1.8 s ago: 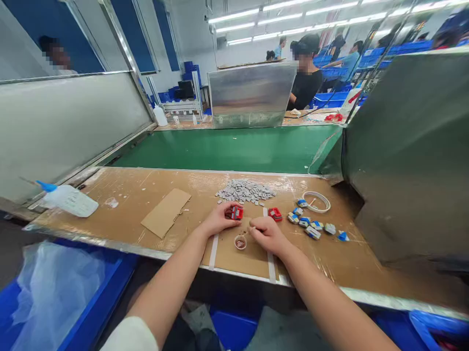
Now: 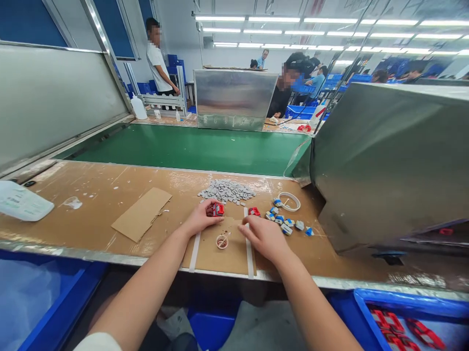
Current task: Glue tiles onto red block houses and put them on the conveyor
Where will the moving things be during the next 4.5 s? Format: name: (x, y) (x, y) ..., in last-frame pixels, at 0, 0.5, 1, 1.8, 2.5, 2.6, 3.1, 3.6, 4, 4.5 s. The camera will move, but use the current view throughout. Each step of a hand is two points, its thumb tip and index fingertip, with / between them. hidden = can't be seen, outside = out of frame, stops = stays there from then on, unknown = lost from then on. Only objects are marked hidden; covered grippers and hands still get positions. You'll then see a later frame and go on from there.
red block house: (215, 210) (217, 209) (213, 207) (218, 214) (228, 209) (229, 208) (224, 197) (229, 205) (230, 218) (232, 225)
grey, yellow and blue roof piece: (287, 229) (273, 223) (230, 204) (226, 214) (225, 202) (225, 200) (224, 191) (228, 196) (231, 206) (233, 211)
left hand: (225, 220)/(221, 206) (225, 218)/(223, 204) (224, 216)/(220, 204) (221, 199)/(223, 215) (231, 196)/(226, 211) (230, 190)/(228, 209) (234, 204)/(228, 190) (232, 214)/(222, 201) (232, 225)/(221, 213) (236, 236)/(223, 220)
right hand: (240, 227)/(246, 229) (273, 224)/(277, 223) (230, 205)/(231, 200) (220, 218)/(217, 199) (228, 208)/(227, 188) (230, 204)/(229, 181) (230, 201)/(230, 181) (232, 207)/(229, 195) (228, 220)/(238, 215) (232, 226)/(243, 222)

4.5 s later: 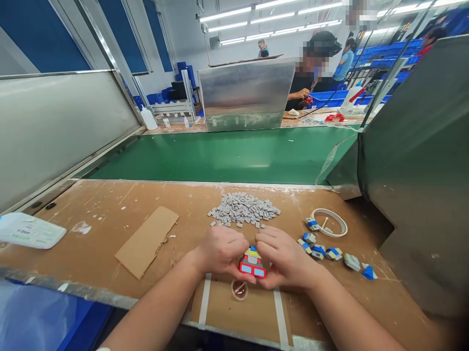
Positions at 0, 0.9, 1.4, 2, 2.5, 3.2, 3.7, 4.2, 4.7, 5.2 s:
red block house: (252, 268) (248, 266) (247, 264) (247, 262) (247, 264) (247, 264) (236, 263) (236, 263) (240, 244) (237, 246)
grey, yellow and blue roof piece: (253, 253) (248, 253) (249, 251) (247, 251) (247, 252) (247, 252) (230, 251) (227, 253) (235, 235) (235, 238)
left hand: (259, 290)/(239, 257) (251, 282)/(232, 258) (249, 278)/(229, 254) (251, 278)/(232, 254) (252, 281)/(232, 255) (253, 281)/(232, 256) (255, 275)/(231, 252) (256, 271)/(234, 251) (255, 251)/(253, 224) (254, 249)/(256, 232)
right hand: (253, 268)/(267, 265) (244, 275)/(263, 267) (242, 275)/(262, 262) (246, 275)/(264, 262) (245, 276)/(264, 264) (245, 276)/(263, 263) (247, 272)/(245, 251) (248, 271)/(247, 253) (254, 246)/(247, 228) (244, 239)/(242, 233)

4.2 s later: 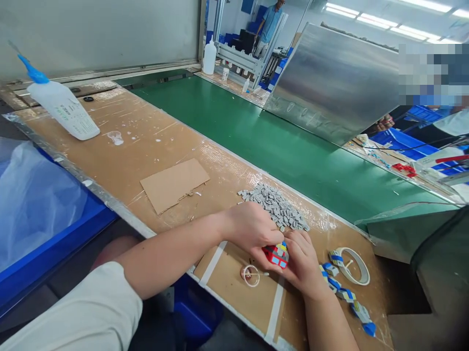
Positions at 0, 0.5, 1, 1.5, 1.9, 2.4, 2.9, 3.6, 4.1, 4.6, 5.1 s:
red block house: (278, 257) (273, 238) (267, 237) (267, 241) (269, 237) (290, 191) (303, 164) (319, 162) stops
red block house: (299, 254) (299, 254) (299, 254) (299, 254) (299, 254) (299, 254) (299, 254) (299, 254) (299, 254) (299, 254) (279, 228)
grey, yellow and blue roof piece: (282, 247) (278, 229) (276, 232) (277, 236) (279, 231) (292, 192) (309, 160) (324, 158) stops
left hand: (284, 272)/(263, 240) (289, 253)/(296, 228) (285, 250)/(293, 235) (289, 253)/(292, 238) (288, 252)/(296, 237) (283, 226)/(287, 187) (278, 222)/(273, 214) (276, 221)/(274, 219) (275, 210)/(270, 215) (275, 208)/(269, 212) (282, 229)/(281, 216)
right hand: (274, 266)/(273, 248) (282, 246)/(282, 226) (279, 235)/(273, 228) (280, 237)/(273, 234) (282, 240)/(275, 230) (284, 195)/(281, 193) (306, 163)/(309, 161) (324, 191)/(318, 189) (324, 202)/(312, 200) (314, 238)/(310, 225) (276, 241)/(281, 224)

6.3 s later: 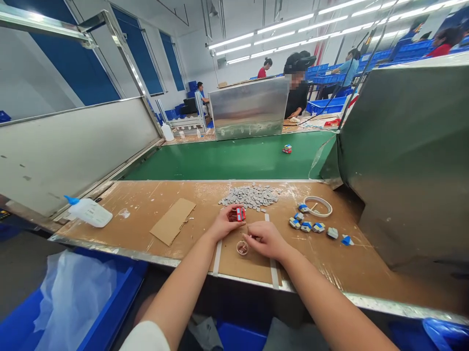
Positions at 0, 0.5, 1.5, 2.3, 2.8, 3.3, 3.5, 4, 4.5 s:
thin glue applicator stick: (245, 237) (251, 218) (249, 236) (246, 245) stops
right hand: (242, 235)/(255, 244) (257, 212)/(266, 226) (249, 225)/(262, 237) (257, 209)/(257, 213) (250, 213)/(250, 218) (246, 213)/(246, 215) (247, 214)/(245, 215) (247, 216)/(246, 219) (247, 216)/(246, 220)

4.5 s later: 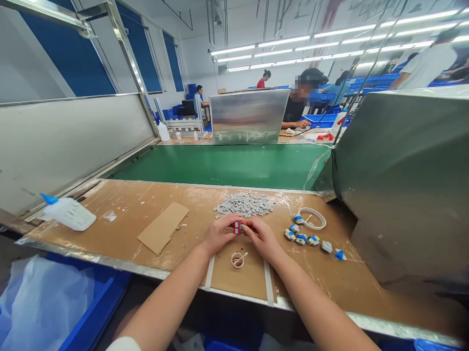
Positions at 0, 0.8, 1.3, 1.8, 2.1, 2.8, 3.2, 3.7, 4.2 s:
left hand: (239, 231)/(243, 221) (239, 235)/(243, 223) (239, 238)/(244, 226) (242, 239)/(244, 225) (243, 240)/(245, 227) (239, 231)/(245, 222) (239, 232)/(246, 223) (243, 236)/(243, 221) (244, 234)/(241, 220)

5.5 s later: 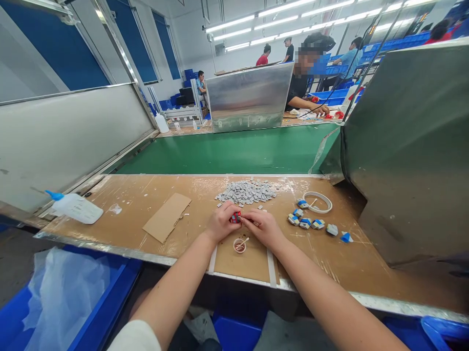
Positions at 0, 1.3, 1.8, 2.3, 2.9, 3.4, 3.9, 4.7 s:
thin glue applicator stick: (243, 243) (243, 243) (243, 243) (238, 243) (241, 236) (249, 212) (247, 215) (249, 219)
left hand: (239, 220)/(240, 213) (244, 220)/(241, 215) (241, 216)/(239, 208) (243, 218)/(240, 202) (244, 222)/(244, 206) (245, 229)/(246, 214) stops
right hand: (240, 218)/(238, 221) (242, 219)/(239, 221) (247, 226)/(259, 235) (239, 241)/(247, 247) (243, 235)/(256, 242) (253, 208)/(265, 220) (250, 212)/(261, 223) (249, 219)/(264, 229)

